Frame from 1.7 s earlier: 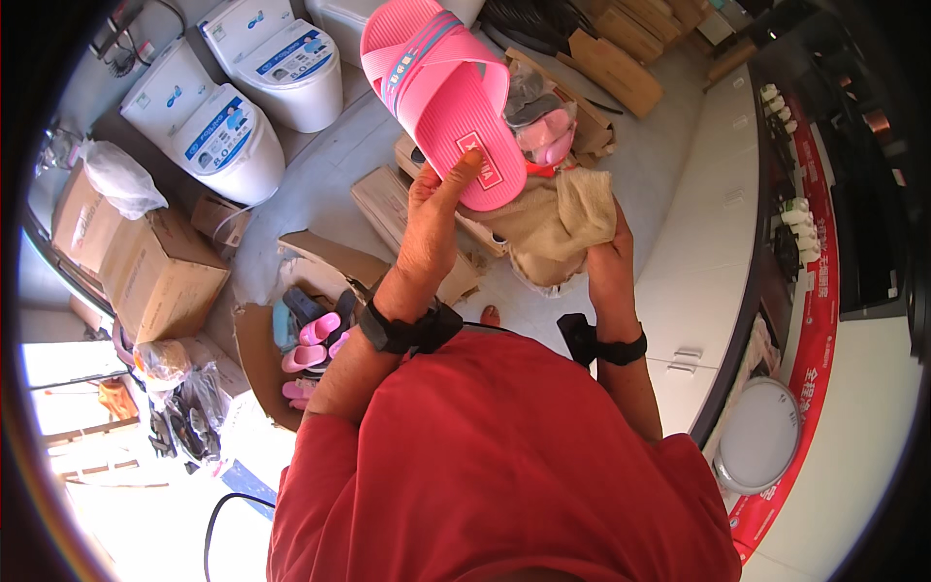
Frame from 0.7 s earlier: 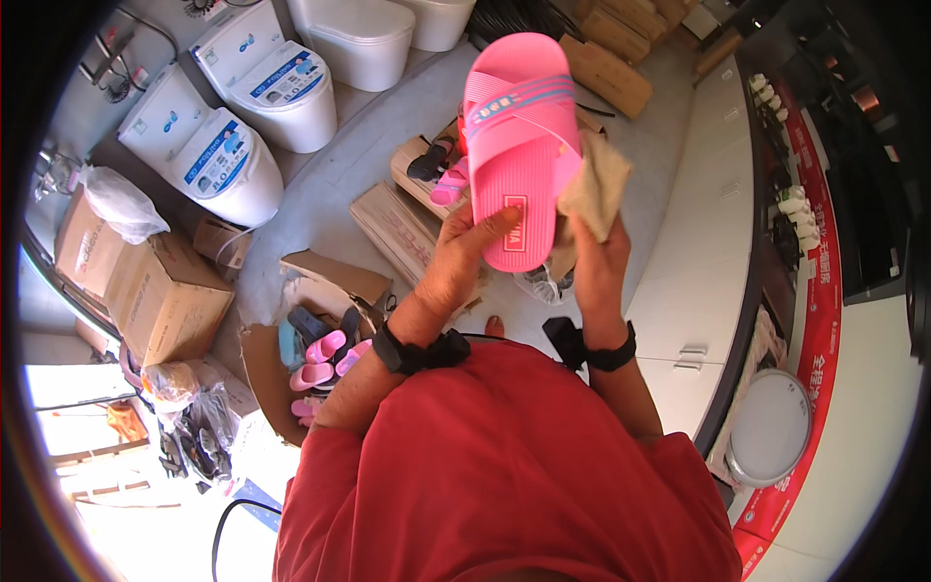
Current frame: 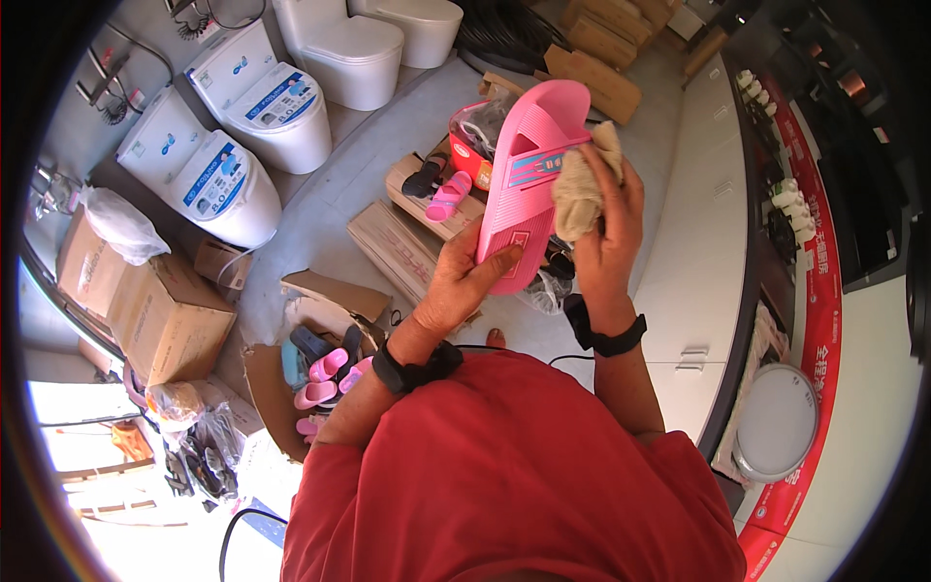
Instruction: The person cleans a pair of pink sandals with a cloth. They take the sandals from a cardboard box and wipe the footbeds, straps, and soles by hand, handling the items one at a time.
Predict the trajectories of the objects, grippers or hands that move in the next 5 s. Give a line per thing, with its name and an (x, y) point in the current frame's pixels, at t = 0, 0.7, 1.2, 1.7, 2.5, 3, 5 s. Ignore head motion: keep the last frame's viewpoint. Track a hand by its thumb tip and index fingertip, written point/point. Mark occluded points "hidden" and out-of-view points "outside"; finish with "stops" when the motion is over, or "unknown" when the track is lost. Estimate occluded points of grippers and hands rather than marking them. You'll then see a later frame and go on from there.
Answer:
pink sandal with blue-striped strap: (529, 182) (565, 228) (514, 163) (519, 166) (516, 157) (511, 160) (483, 149)
beige cloth: (583, 185) (647, 177) (574, 228) (523, 232) (519, 241) (513, 231) (483, 277)
left hand: (518, 249)/(518, 222) (518, 276)/(515, 254) (501, 234)/(508, 216) (495, 228)/(500, 197) (500, 224)/(490, 180) (486, 214)/(485, 176) (426, 190)/(477, 188)
right hand: (584, 206)/(591, 155) (650, 171)/(648, 142) (567, 228)/(557, 211) (533, 230)/(542, 196) (547, 210)/(557, 182) (517, 217)/(535, 170) (503, 307)/(498, 270)

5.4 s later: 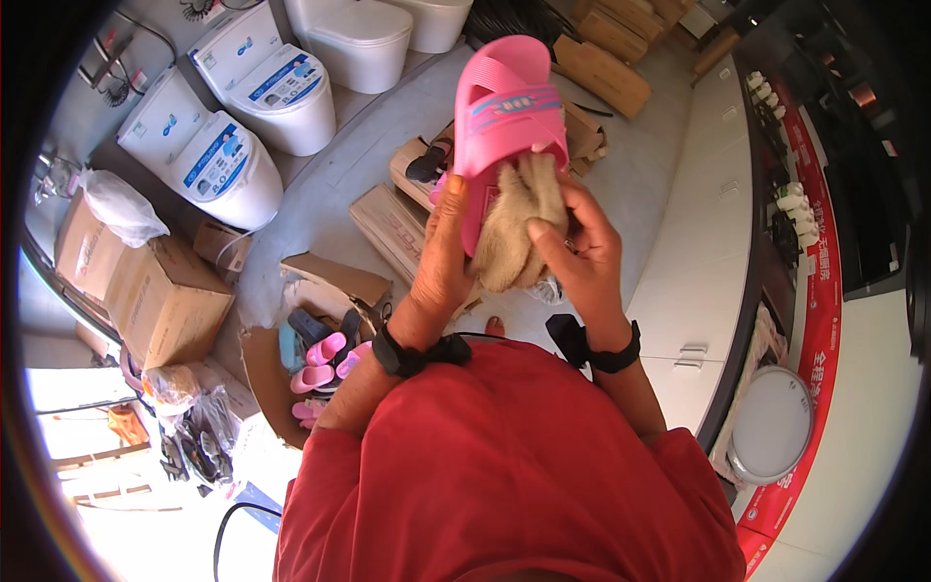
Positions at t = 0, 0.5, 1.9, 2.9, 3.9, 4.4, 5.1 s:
pink sandal with blue-striped strap: (505, 134) (464, 130) (528, 170) (537, 162) (498, 139) (521, 143) (522, 138)
beige cloth: (519, 221) (534, 260) (577, 230) (546, 254) (637, 214) (512, 200) (526, 225)
left hand: (447, 173)/(497, 166) (436, 167)/(463, 149) (440, 176)/(453, 162) (484, 203)/(490, 173) (456, 187)/(463, 157) (470, 198)/(475, 169) (467, 191)/(484, 159)
right hand: (537, 228)/(544, 189) (552, 251)/(548, 226) (610, 196)/(601, 171) (553, 217)/(557, 190) (631, 223)/(646, 197) (562, 224)/(564, 192) (500, 259)/(482, 228)

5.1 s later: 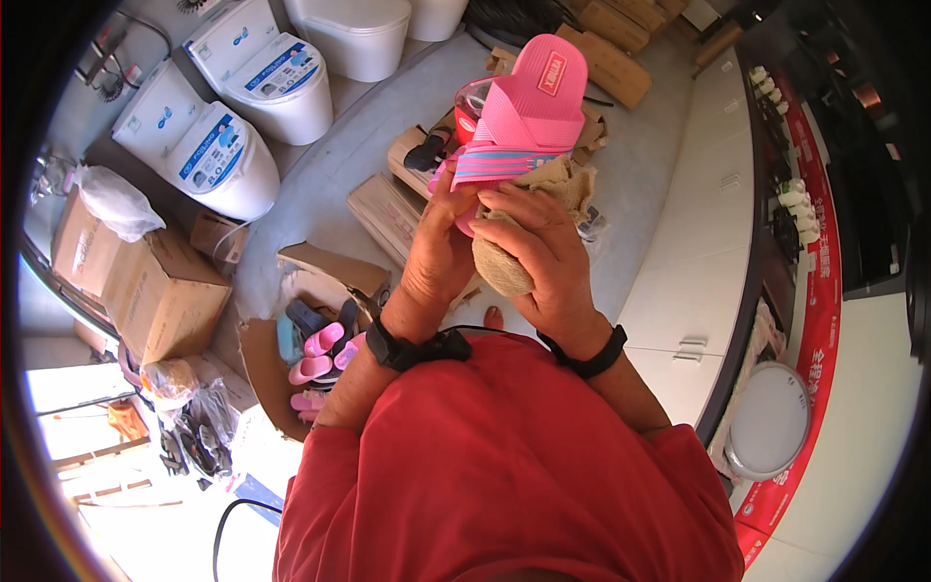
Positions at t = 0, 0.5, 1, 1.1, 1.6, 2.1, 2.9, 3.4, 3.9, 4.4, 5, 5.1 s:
pink sandal with blue-striped strap: (524, 128) (517, 152) (479, 139) (470, 136) (478, 145) (523, 210) (530, 128) (573, 156) (605, 165) (612, 201) (588, 159) (583, 157)
beige cloth: (527, 218) (520, 242) (509, 288) (554, 256) (579, 257) (622, 231) (605, 239) (630, 138) (690, 153) (637, 129) (636, 164) (625, 164)
left hand: (466, 182)/(483, 150) (429, 161)/(510, 156) (400, 163)/(467, 136) (392, 166)/(454, 130) (391, 163)/(457, 141) (421, 169)/(487, 182) (483, 113)/(519, 102) (559, 135)/(571, 135) (583, 142)/(592, 143) (617, 177)/(604, 164) (556, 134)/(573, 132) (551, 131)/(569, 130)
right hand: (499, 253)/(481, 222) (497, 276)/(475, 247) (515, 293)/(487, 269) (563, 261)/(557, 223) (595, 243)/(593, 213) (628, 194)/(628, 156) (620, 211)/(611, 181) (619, 171)/(622, 137) (711, 148)/(716, 131) (642, 140)/(646, 110) (645, 134)/(617, 132) (645, 140)/(622, 137)

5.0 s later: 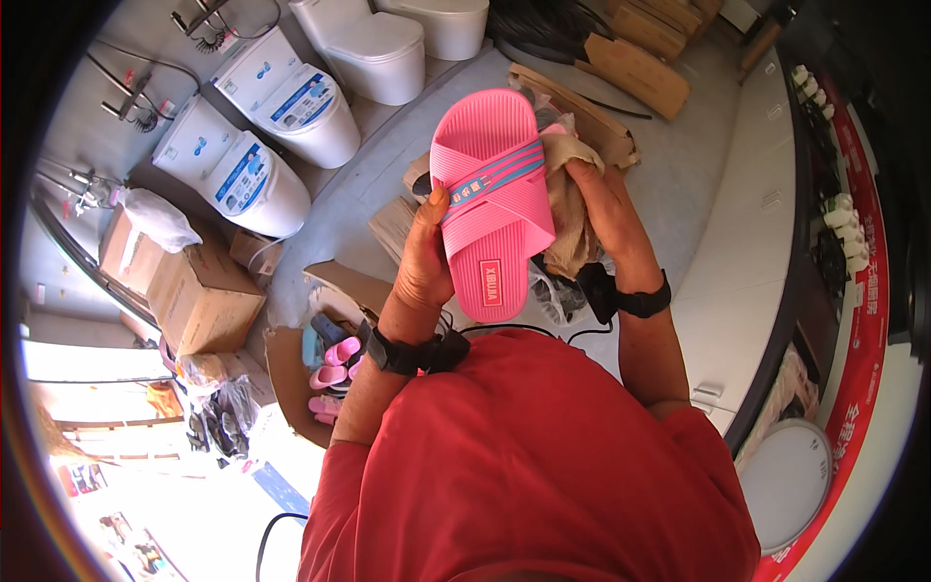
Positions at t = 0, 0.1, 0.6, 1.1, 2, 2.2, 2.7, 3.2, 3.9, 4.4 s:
pink sandal with blue-striped strap: (490, 201) (482, 199) (485, 197) (486, 197) (501, 208) (496, 202) (482, 186) (472, 157) (441, 146) (464, 154)
beige cloth: (569, 196) (565, 196) (660, 160) (632, 179) (564, 151) (708, 137) (680, 189) (544, 252) (574, 245) (554, 277)
left hand: (430, 182)/(483, 169) (422, 181)/(476, 167) (437, 177)/(481, 170) (440, 174)/(481, 168) (456, 181)/(501, 179) (449, 177)/(495, 176) (423, 155)/(477, 151) (413, 134)/(470, 122) (378, 129)/(434, 109) (395, 130)/(455, 115)
right hand: (573, 157)/(548, 158) (584, 164)/(565, 161) (694, 144)/(688, 134) (681, 189)/(656, 153) (652, 189)/(624, 160) (715, 160)/(701, 121) (715, 184)/(689, 145) (590, 288)/(564, 270) (616, 248)/(602, 225) (608, 289)/(577, 275)

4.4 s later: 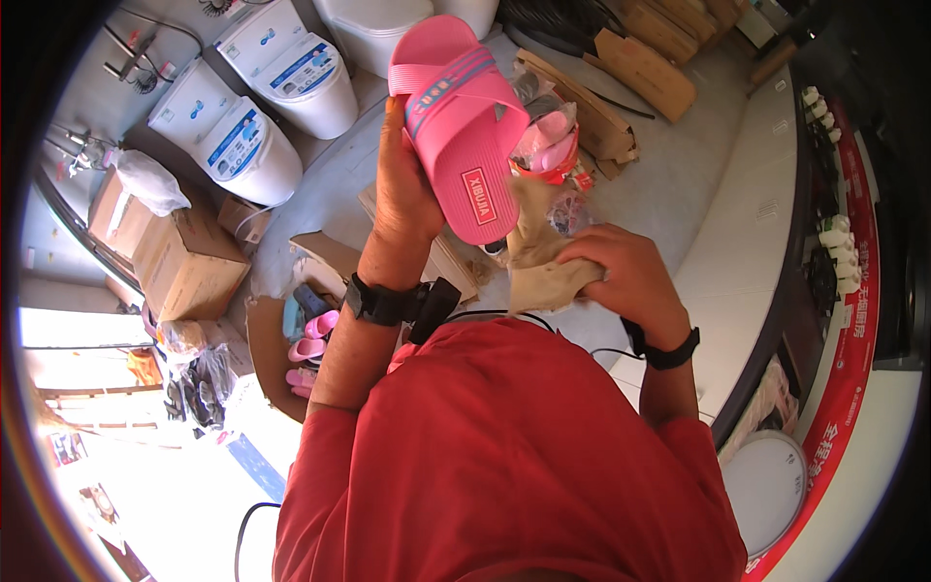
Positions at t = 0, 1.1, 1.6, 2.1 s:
pink sandal with blue-striped strap: (460, 125) (522, 173) (515, 182) (515, 166)
beige cloth: (543, 259) (612, 139) (610, 141) (504, 171)
left hand: (391, 96)/(454, 86) (479, 132)/(523, 133) (471, 145)/(511, 148) (468, 136)/(510, 127)
right hand: (597, 277)/(566, 259) (630, 178)/(628, 124) (667, 165)/(654, 118) (551, 243)/(515, 224)

